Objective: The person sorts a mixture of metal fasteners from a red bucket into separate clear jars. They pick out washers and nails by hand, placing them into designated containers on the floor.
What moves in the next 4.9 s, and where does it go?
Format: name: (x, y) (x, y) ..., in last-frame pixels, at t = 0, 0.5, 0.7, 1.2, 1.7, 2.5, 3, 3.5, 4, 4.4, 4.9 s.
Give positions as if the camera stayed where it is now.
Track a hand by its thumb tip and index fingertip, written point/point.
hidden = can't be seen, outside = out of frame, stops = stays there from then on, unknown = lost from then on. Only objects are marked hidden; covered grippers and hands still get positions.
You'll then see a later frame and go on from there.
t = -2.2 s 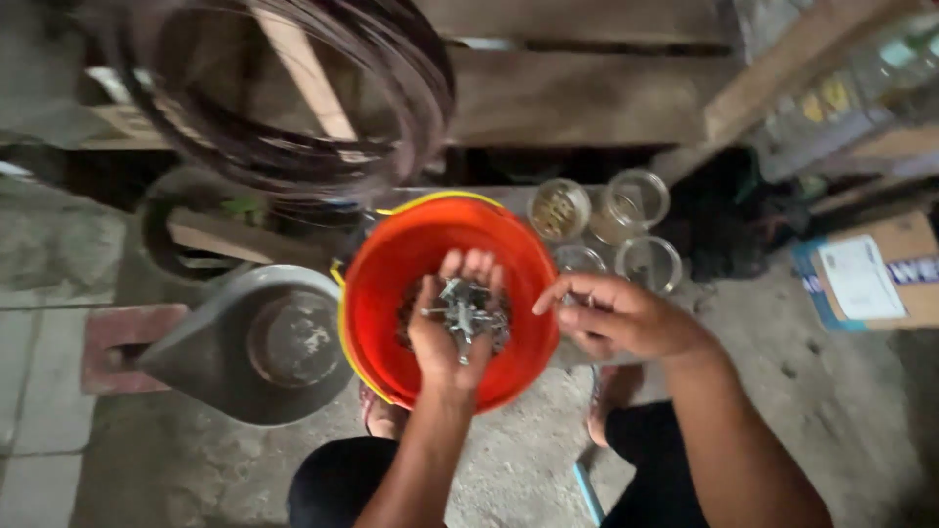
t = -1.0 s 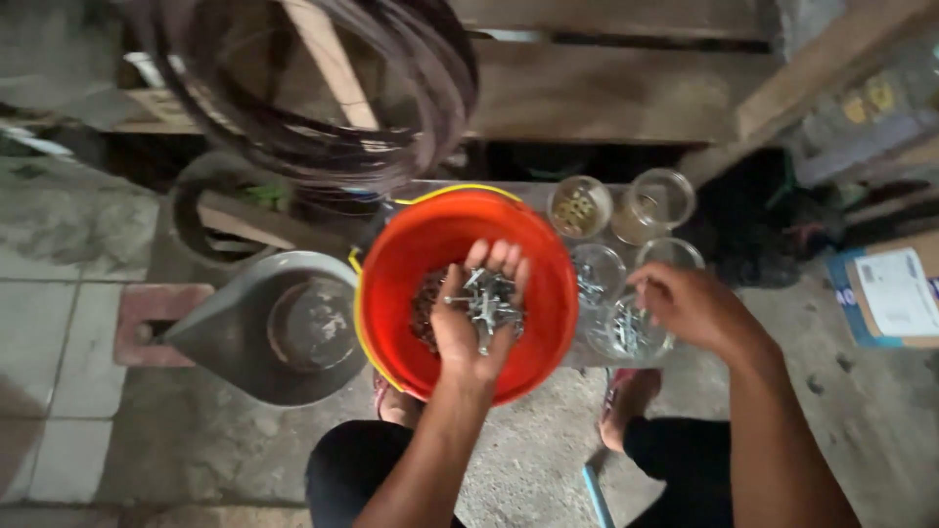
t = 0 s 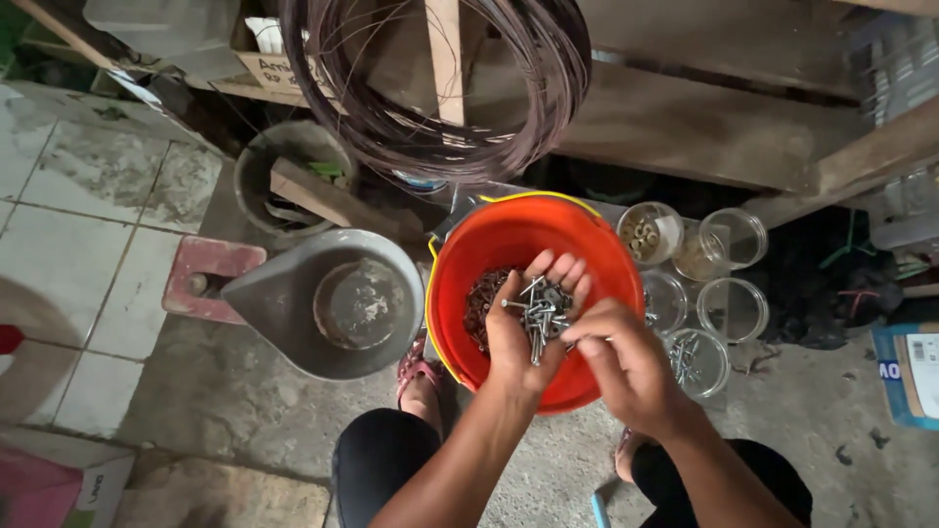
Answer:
handful of mixed silver fasteners: (543, 312) (545, 309) (550, 312) (557, 317) (570, 334) (583, 340) (586, 339) stops
few long silver nails: hidden hidden hidden (576, 323) (589, 296) (608, 285) (611, 274) (609, 274) (603, 283) stops
left hand: (516, 271)/(550, 254) (520, 278)/(555, 262) (528, 280)/(559, 266) (541, 288)/(574, 271) (553, 279)/(582, 275) (562, 289)/(587, 296) (574, 299)/(598, 310) (571, 295)/(593, 310) (578, 296)/(615, 299) (579, 295)/(618, 300) (573, 289)/(606, 303)
right hand: (585, 340)/(565, 332) (549, 362)/(535, 353) (548, 357)/(546, 355) (572, 325)/(566, 315) (611, 291)/(596, 289) (629, 281)/(613, 276) (626, 260)/(619, 261) (628, 261)/(620, 260) (611, 266)/(595, 265) (614, 259)/(597, 261) (602, 260)/(592, 264)

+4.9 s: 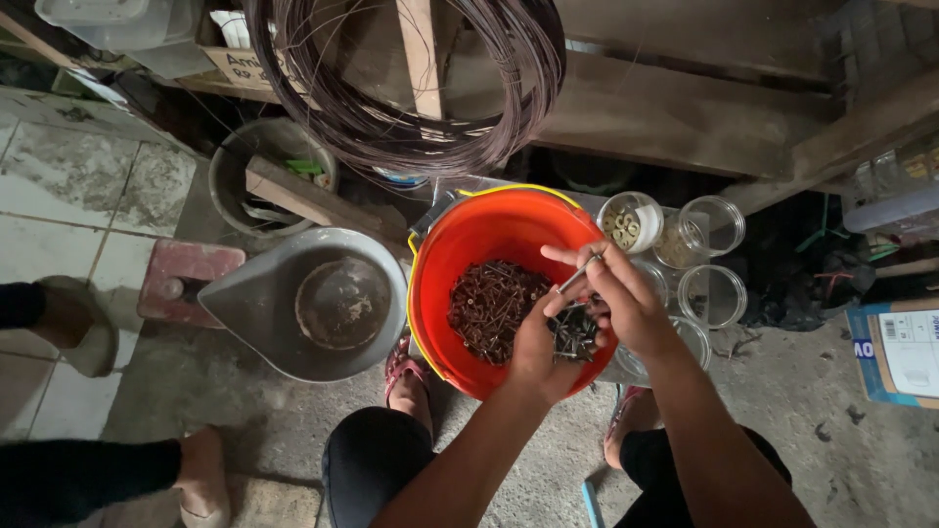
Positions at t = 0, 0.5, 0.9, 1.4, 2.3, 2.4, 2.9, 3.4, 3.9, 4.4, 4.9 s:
handful of mixed silver fasteners: (574, 333) (573, 333) (569, 330) (542, 307) (541, 309) (542, 309) (531, 304) (518, 303) (528, 304) (538, 304) (545, 311)
few long silver nails: (578, 273) (576, 274) (601, 263) (596, 273) (586, 292) (591, 286) (629, 276) (680, 291) hidden hidden hidden
left hand: (555, 281)/(588, 294) (557, 284)/(594, 291) (554, 289)/(589, 291) (520, 273)/(553, 267) (519, 272)/(554, 266) (519, 274)/(552, 268) (508, 267)/(538, 261) (496, 265)/(525, 258) (506, 269)/(536, 260) (511, 263)/(548, 251) (524, 284)/(555, 270)
right hand: (581, 252)/(572, 256) (589, 252)/(582, 255) (618, 242)/(604, 245) (630, 255)/(613, 245) (567, 290)/(573, 283) (578, 279)/(581, 273) (654, 241)/(613, 233) (675, 296)/(654, 246) (692, 352)/(676, 321) (658, 293)/(644, 279) (524, 310)/(521, 296)

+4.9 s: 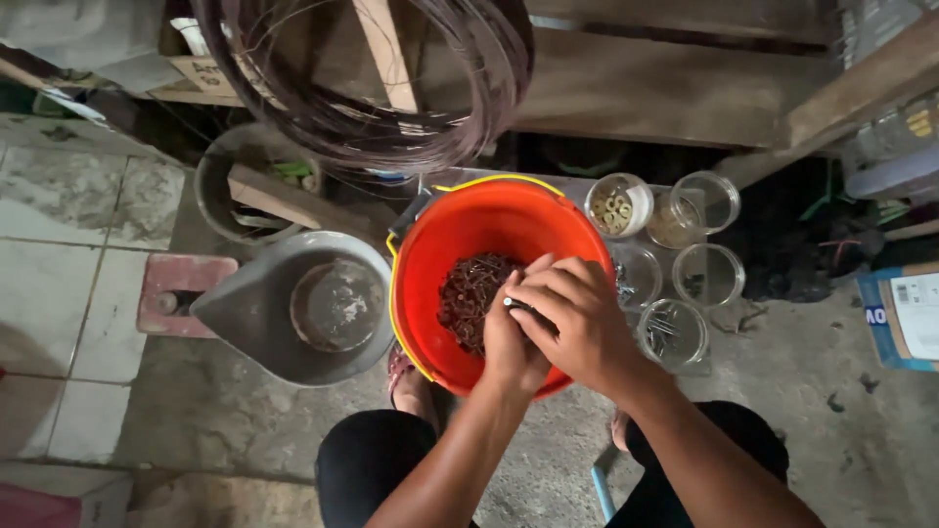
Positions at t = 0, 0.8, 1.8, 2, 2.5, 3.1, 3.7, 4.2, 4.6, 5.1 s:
handful of mixed silver fasteners: (534, 303) (545, 313) (523, 299) (520, 297) (512, 295) (510, 287) (519, 289) (528, 289) (513, 298) (513, 303)
pair of long silver nails: (515, 304) (540, 284) (600, 265) (594, 274) (576, 282) (650, 288) hidden hidden hidden hidden
left hand: (513, 276)/(544, 259) (514, 285)/(546, 273) (464, 260)/(527, 245) (456, 260)/(522, 241) (455, 257)/(513, 237) (451, 253)/(510, 234) (460, 253)/(516, 236) (466, 256)/(529, 236) (455, 266)/(516, 245) (457, 272)/(521, 250)
right hand: (508, 305)/(504, 290) (548, 279)/(539, 254) (610, 269)/(592, 246) (606, 276)/(580, 257) (603, 263)/(548, 257) (652, 303)/(629, 276) (710, 292)/(695, 290) (553, 332)/(531, 328) (513, 321)/(491, 327) (509, 334)/(495, 338)

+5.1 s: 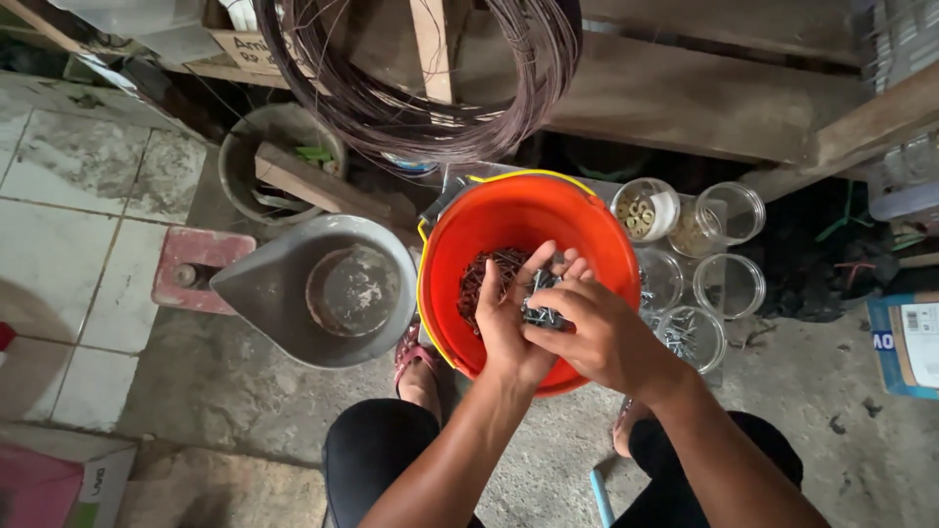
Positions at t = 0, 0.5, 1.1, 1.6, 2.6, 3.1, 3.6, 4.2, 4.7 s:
handful of mixed silver fasteners: (541, 298) (545, 295) (543, 292) (565, 291) (543, 288) (546, 289) (564, 287) (553, 287) (553, 286)
silver nail: hidden (578, 281) (681, 314) hidden hidden hidden hidden hidden hidden
silver nail: hidden hidden hidden (580, 312) (558, 314) hidden hidden hidden hidden
left hand: (488, 263)/(552, 246) (513, 259)/(553, 243) (511, 254)/(547, 242) (533, 254)/(570, 238) (519, 258)/(549, 240) (521, 256)/(551, 240) (537, 254)/(568, 235) (527, 259)/(554, 235) (527, 255)/(554, 235)
right hand: (539, 327)/(524, 330) (586, 277)/(585, 269) (684, 319)/(676, 313) (656, 315)/(652, 296) (567, 296)/(566, 286) (682, 310)/(687, 326) (647, 310)/(647, 303) (585, 312)/(583, 305) (681, 332)/(678, 327)

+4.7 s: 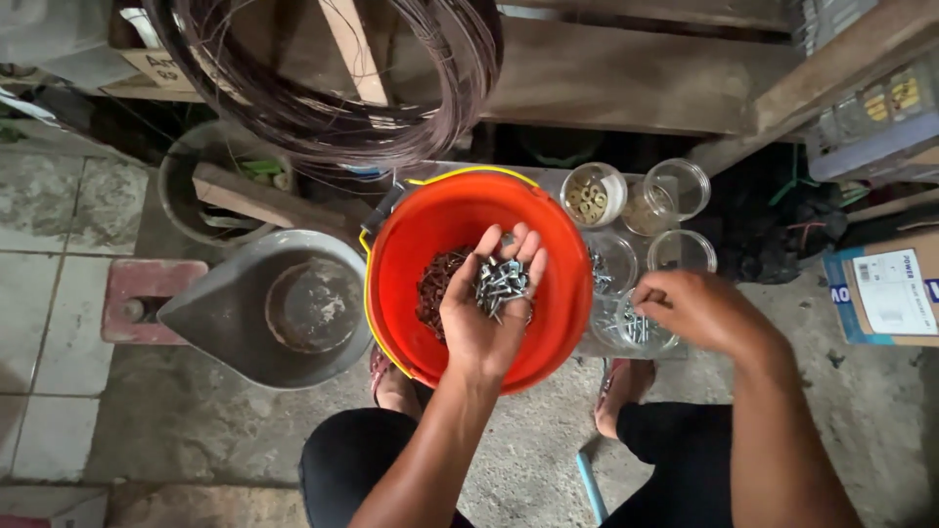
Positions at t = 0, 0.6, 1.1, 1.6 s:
right hand: (638, 314)/(636, 309) (623, 267)/(582, 274) (564, 293)/(529, 299) (549, 299)/(518, 306)

